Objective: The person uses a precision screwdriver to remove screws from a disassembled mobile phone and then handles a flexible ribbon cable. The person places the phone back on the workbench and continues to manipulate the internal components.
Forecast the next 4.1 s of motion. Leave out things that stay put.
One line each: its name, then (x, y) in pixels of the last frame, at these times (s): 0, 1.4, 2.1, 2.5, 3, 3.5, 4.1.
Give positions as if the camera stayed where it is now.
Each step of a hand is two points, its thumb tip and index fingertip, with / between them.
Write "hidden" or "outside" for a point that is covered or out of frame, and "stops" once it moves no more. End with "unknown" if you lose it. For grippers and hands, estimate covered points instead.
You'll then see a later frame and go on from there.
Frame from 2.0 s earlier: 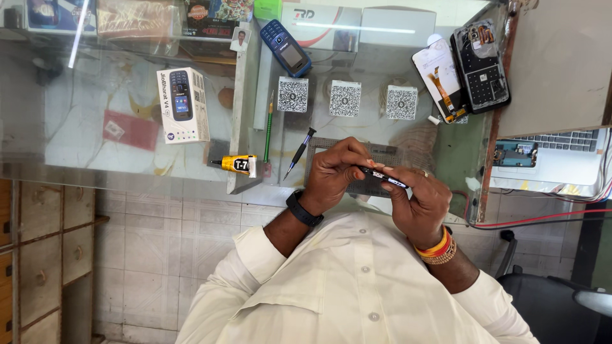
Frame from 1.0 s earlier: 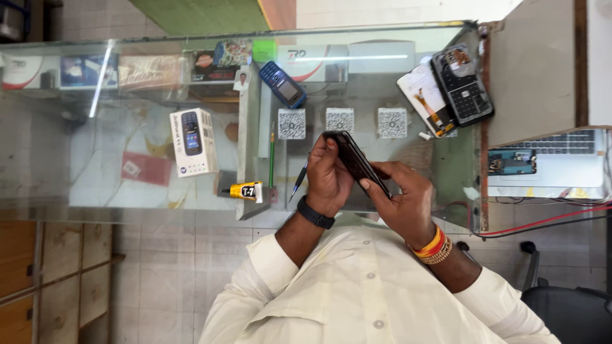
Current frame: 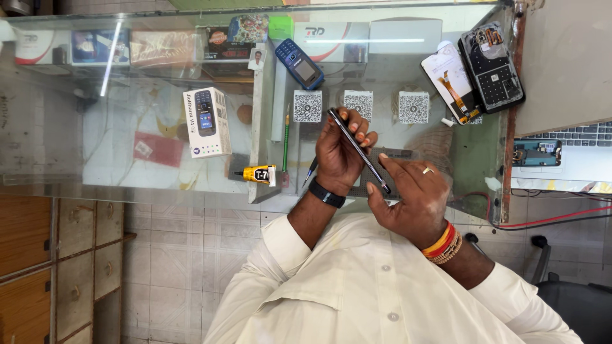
black disassembled smartphone: (359, 150) (363, 150) (368, 169) (324, 166) (275, 189) (341, 175) (366, 178)
black and blue precision screwdriver: (311, 169) (311, 169) hidden hidden hidden (427, 160) (412, 201)
left hand: (331, 117)/(344, 120) (350, 135)/(363, 136) (361, 158)/(368, 149) (328, 149)/(327, 140) (285, 164)/(277, 149) (367, 165)/(361, 153) (394, 174)/(391, 158)
right hand: (373, 182)/(383, 155) (364, 164)/(370, 140) (384, 177)/(381, 165) (367, 165)/(362, 152) (315, 157)/(306, 153) (429, 165)/(429, 153) (396, 201)/(412, 175)

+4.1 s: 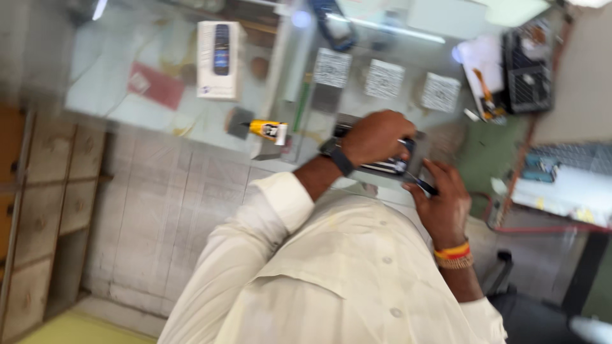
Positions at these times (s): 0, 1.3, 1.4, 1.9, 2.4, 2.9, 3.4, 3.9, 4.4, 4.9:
black and blue precision screwdriver: (423, 185) (411, 179) (410, 177) (449, 168) (454, 188) (457, 189) (423, 174) (419, 181) (443, 172) (404, 183)
left hand: (407, 156)/(407, 140) (404, 157)/(403, 141) (402, 162)/(407, 138) (398, 173)/(409, 135) (403, 176)/(411, 138) (400, 178)/(416, 143) (389, 172)/(411, 131) (391, 173)/(402, 143) (389, 168)/(402, 142) (392, 167)/(401, 143)
right hand: (403, 184)/(426, 160) (401, 180)/(410, 161) (399, 180)/(410, 162) (445, 178)/(448, 159) (451, 190)/(457, 182) (447, 186)/(449, 181) (416, 171)/(412, 149) (409, 170)/(409, 150) (424, 168)/(431, 154) (402, 179)/(401, 167)

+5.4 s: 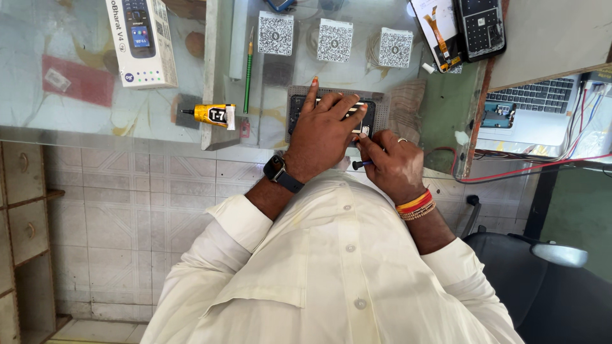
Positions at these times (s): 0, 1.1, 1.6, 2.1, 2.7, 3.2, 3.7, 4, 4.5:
black and blue precision screwdriver: (364, 163) (420, 122) (411, 117) (447, 95) (447, 77) hidden hidden hidden hidden
clear patterned phone case: (482, 23) (482, 23) (482, 23) (482, 23) (482, 23) outside outside outside (345, 41)
black phone back cover: hidden hidden hidden hidden hidden outside outside (426, 12) (326, 50)
right hand: (360, 146)/(359, 137) (410, 126)/(413, 119) (403, 120)/(441, 97) (437, 101)/(467, 73) (439, 91)/(468, 61) (467, 24)/outside (460, 22)/outside (439, 33)/outside (345, 76)/(366, 11)

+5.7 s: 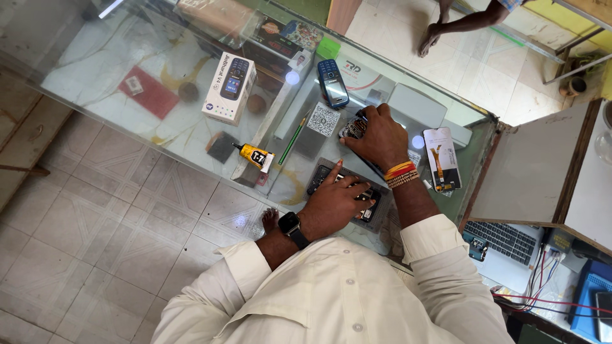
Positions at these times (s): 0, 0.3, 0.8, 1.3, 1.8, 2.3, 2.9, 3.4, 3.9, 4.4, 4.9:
black and blue precision screwdriver: hidden hidden (372, 113) (407, 111) (392, 126) (464, 151) (431, 150) (401, 148) (402, 150) (420, 193) (418, 202)
clear patterned phone case: (358, 132) (356, 130) (372, 148) (401, 147) (411, 154) (440, 180) stops
black phone back cover: (350, 142) (347, 141) (373, 150) stops
left hand: (357, 214)/(370, 204) (357, 214)/(369, 204) (358, 216)/(369, 204) (357, 215)/(369, 203) (358, 215)/(370, 204) (359, 213)/(371, 204) (360, 216)/(373, 186) (359, 214)/(369, 190) (360, 214)/(369, 190) (358, 211)/(370, 198) (359, 217)/(375, 204)
right hand: (340, 142)/(365, 112) (339, 143)/(362, 110) (360, 120)/(366, 115) (395, 118)/(401, 115) (391, 131)/(399, 129) (447, 147)/(456, 149) (420, 147)/(427, 140) (395, 146)/(420, 126) (397, 149)/(423, 130) (417, 194)/(452, 180) (414, 202)/(448, 190)

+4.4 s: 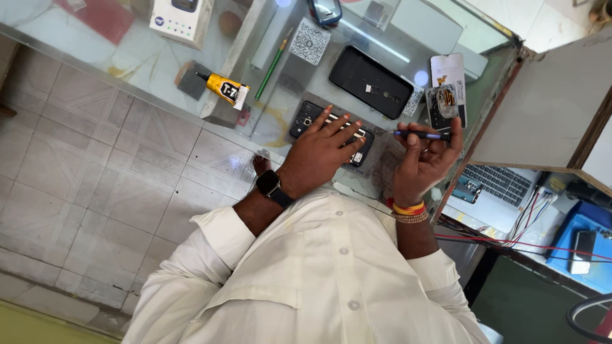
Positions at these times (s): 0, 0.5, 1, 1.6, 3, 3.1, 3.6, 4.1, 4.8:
black and blue precision screwdriver: (420, 134) (416, 145) (413, 142) (414, 139) (412, 138) (411, 138) (409, 138) (389, 133) (390, 131)
left hand: (347, 155)/(361, 140) (348, 161)/(367, 147) (346, 170)/(365, 142) (342, 176)/(365, 141) (341, 171)/(365, 142) (341, 170)/(365, 142) (343, 163)/(365, 142) (345, 158)/(365, 142) (347, 155)/(364, 142)
right hand: (416, 135)/(459, 118) (411, 145)/(452, 131) (408, 143)/(449, 128) (409, 140)/(450, 125) (408, 139)/(447, 124) (407, 139)/(446, 123) (403, 139)/(440, 123) (384, 134)/(401, 112) (381, 132)/(405, 106)

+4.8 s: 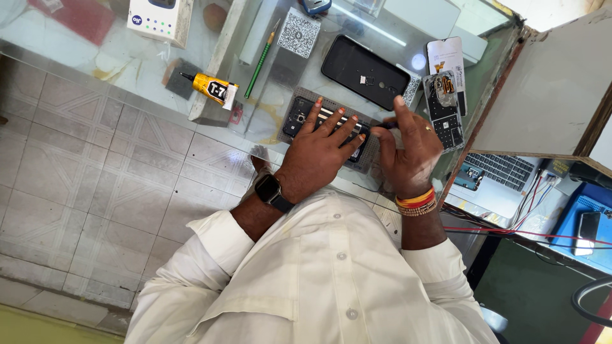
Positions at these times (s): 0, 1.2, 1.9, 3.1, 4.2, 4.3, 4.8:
right hand: (377, 126)/(401, 98) (380, 124)/(401, 94) (385, 117)/(396, 90) (381, 122)/(398, 93) (384, 123)/(403, 98) (379, 123)/(407, 94) (376, 122)/(399, 98)

